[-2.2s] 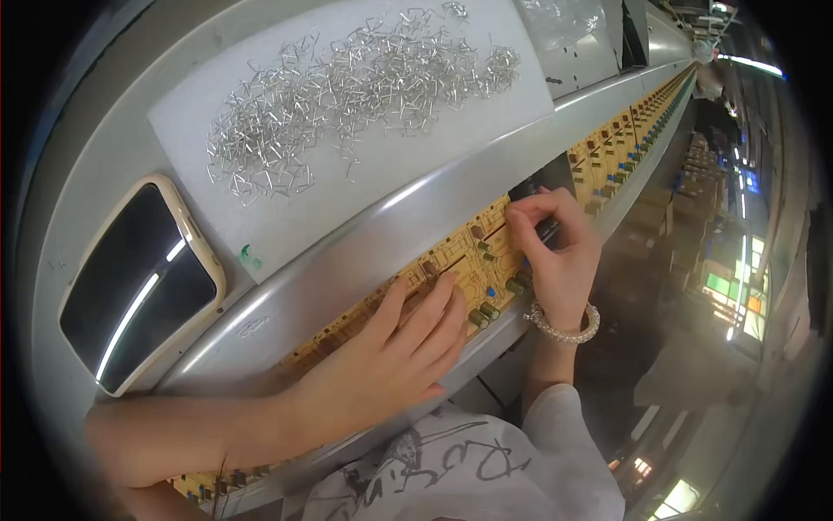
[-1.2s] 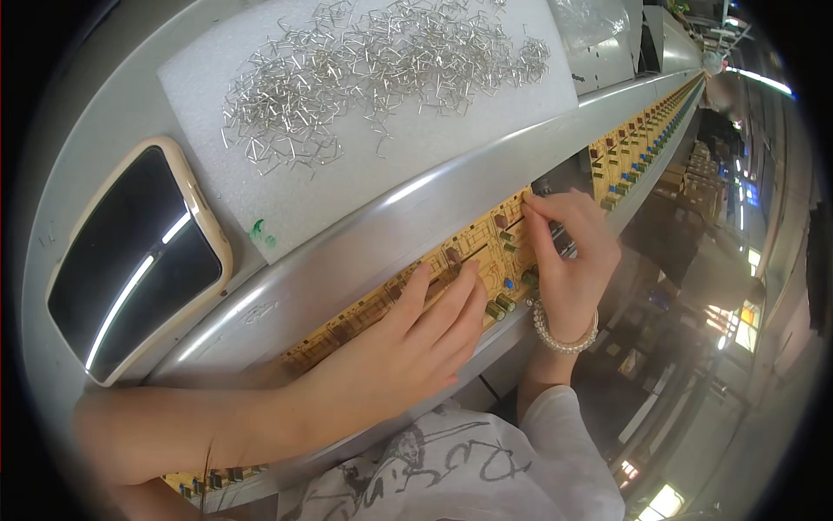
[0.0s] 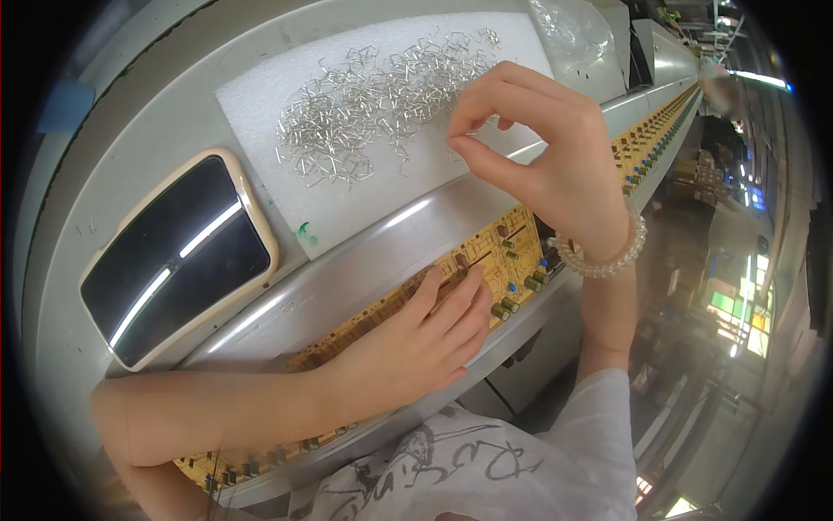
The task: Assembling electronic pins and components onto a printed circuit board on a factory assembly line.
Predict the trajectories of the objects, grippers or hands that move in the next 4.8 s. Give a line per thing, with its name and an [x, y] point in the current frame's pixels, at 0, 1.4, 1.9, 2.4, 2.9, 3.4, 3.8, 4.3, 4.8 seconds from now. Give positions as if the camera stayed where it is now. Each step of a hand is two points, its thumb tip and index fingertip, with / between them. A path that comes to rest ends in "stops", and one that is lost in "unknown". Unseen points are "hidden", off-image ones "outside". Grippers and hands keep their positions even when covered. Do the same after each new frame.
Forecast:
bent silver wire pin: [449, 139] [517, 222] [514, 218] hidden hidden hidden hidden hidden hidden
bent silver wire pin: hidden hidden hidden hidden [474, 126] [500, 238] [499, 237] [494, 234] hidden
right hand: [462, 143]/[463, 132] [527, 228]/[529, 219] [524, 229]/[523, 214] [470, 171]/[470, 155] [486, 137]/[493, 125] [505, 245]/[510, 232] [502, 243]/[506, 237] [495, 243]/[502, 240] [520, 253]/[521, 223]

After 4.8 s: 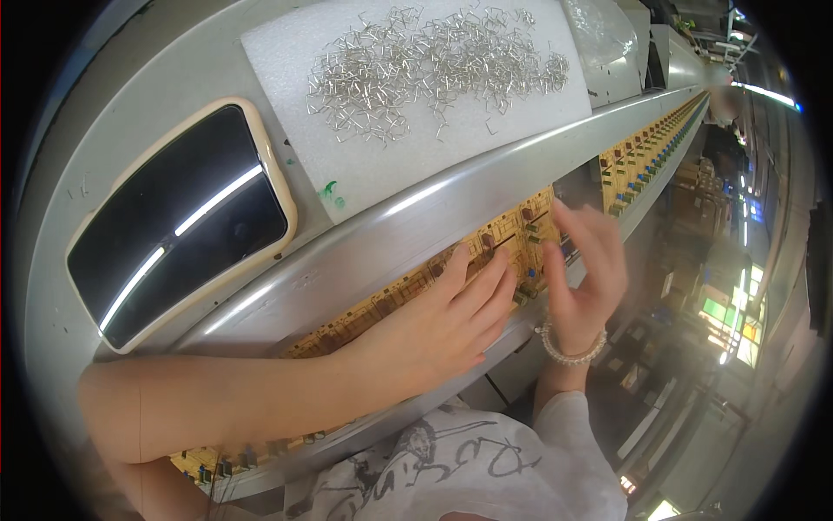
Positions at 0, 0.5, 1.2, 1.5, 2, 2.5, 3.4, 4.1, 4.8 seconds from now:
bent silver wire pin: [491, 128] [491, 121] [514, 232] [514, 228] [509, 224] [515, 225] [521, 225] hidden hidden
bent silver wire pin: hidden hidden [443, 131] [443, 131] [443, 131] [443, 131] [443, 131] [443, 131] [464, 145]
right hand: [540, 239]/[545, 206] [503, 132]/[517, 128] [527, 238]/[530, 227] [519, 236]/[526, 231] [513, 232]/[523, 235] [521, 234]/[528, 233] [528, 230]/[535, 232] [529, 231]/[556, 213] [480, 128]/[486, 114]

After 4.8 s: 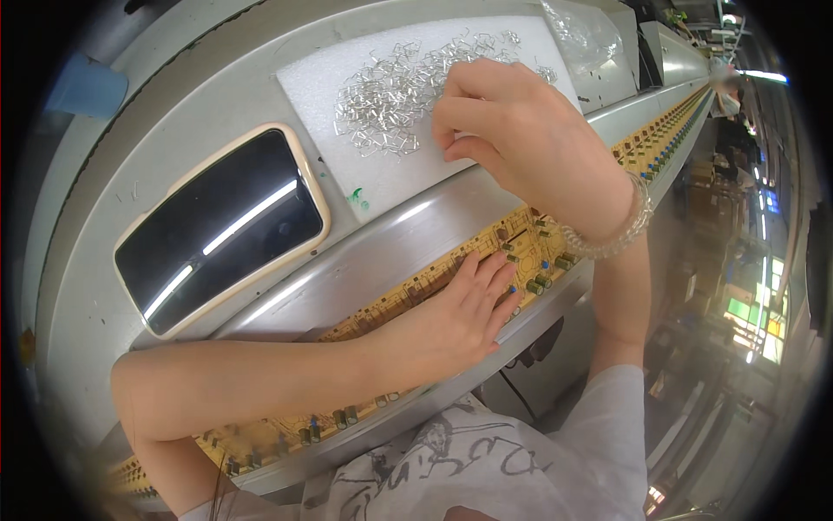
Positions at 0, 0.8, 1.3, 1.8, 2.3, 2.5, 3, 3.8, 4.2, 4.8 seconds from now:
bent silver wire pin: [444, 155] [494, 241] [495, 236] [497, 229] hidden hidden hidden hidden hidden hidden
bent silver wire pin: hidden hidden hidden hidden hidden hidden [446, 133] [492, 158] [494, 235] [486, 233]
left hand: [486, 344]/[504, 287] [481, 355]/[475, 301] [478, 351]/[476, 304] [480, 354]/[484, 303] [459, 349]/[483, 305] [463, 348]/[484, 303] [474, 348]/[482, 301] [476, 345]/[483, 301] [471, 349]/[479, 302] [467, 349]/[483, 305]
right hand: [452, 139]/[453, 128] [496, 249]/[500, 235] [497, 242]/[498, 236] [499, 237]/[502, 232] [509, 231]/[508, 209] [462, 141]/[463, 132] [456, 134]/[459, 130] [508, 163]/[502, 150] [500, 240]/[499, 225] [491, 242]/[494, 232]

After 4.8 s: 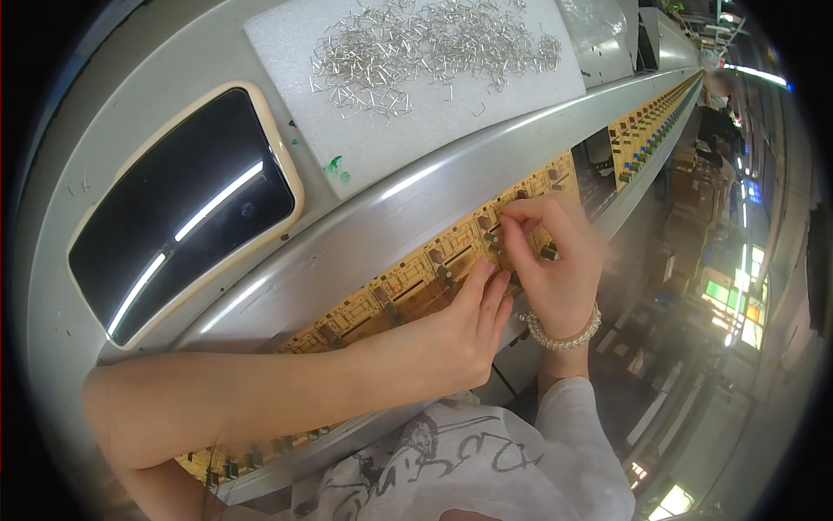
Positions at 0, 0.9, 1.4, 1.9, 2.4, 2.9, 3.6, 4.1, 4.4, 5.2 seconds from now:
bent silver wire pin: [479, 111] [479, 111] [491, 173] [498, 227] [496, 218] [497, 215] hidden hidden hidden hidden
bent silver wire pin: [449, 94] [449, 94] [449, 94] [449, 94] [449, 94] [449, 94] [449, 94] [453, 97] [500, 191] [486, 219]
left hand: [478, 343]/[496, 294] [467, 335]/[491, 289] [480, 330]/[504, 280] [484, 337]/[499, 279] [491, 345]/[491, 283] [472, 325]/[479, 277] [480, 337]/[492, 281] [478, 341]/[491, 284] [474, 338]/[487, 284] [469, 342]/[478, 286]
right hand: [505, 224]/[511, 214] [521, 212]/[522, 178] [497, 124]/[482, 105] [502, 239]/[508, 225] [498, 228]/[502, 221] [498, 226]/[505, 222] [469, 110]/[482, 96] [467, 91]/[470, 79] [506, 189]/[506, 178] [496, 227]/[499, 213]

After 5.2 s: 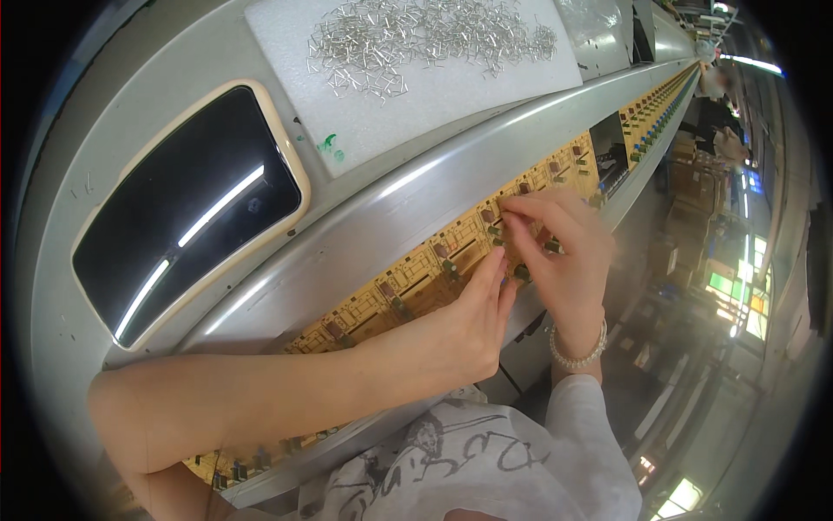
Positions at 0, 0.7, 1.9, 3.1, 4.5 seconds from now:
bent silver wire pin: hidden hidden [499, 221] [505, 205] hidden
left hand: [487, 332]/[495, 275] [490, 326]/[501, 269] [482, 332]/[494, 283] [479, 297]/[496, 262] [471, 321]/[486, 270]
right hand: [512, 217]/[515, 203] [522, 114]/[518, 92] [508, 229]/[511, 221] [511, 226]/[513, 205] [494, 90]/[498, 84]

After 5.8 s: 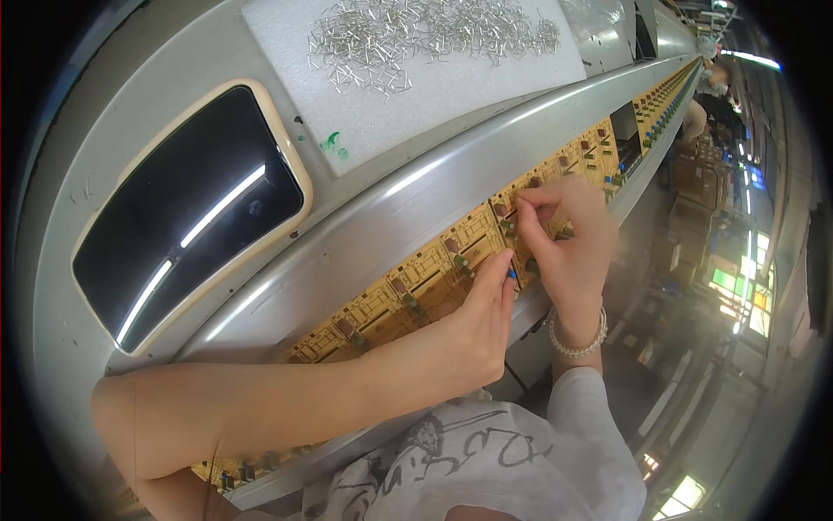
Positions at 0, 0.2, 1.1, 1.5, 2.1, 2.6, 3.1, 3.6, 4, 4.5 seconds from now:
bent silver wire pin: [517, 197] [516, 194] [536, 185] hidden hidden hidden hidden hidden hidden hidden
bent silver wire pin: hidden hidden hidden [474, 81] [485, 91] [490, 90] [502, 221] [496, 212] [504, 198] hidden
right hand: [518, 204]/[526, 201] [521, 202]/[531, 203] [554, 212]/[544, 180] [493, 92]/[483, 77] [497, 94]/[508, 87] [505, 99]/[503, 84] [506, 230]/[509, 220] [502, 219]/[506, 215] [509, 211]/[513, 203] [461, 155]/[469, 142]

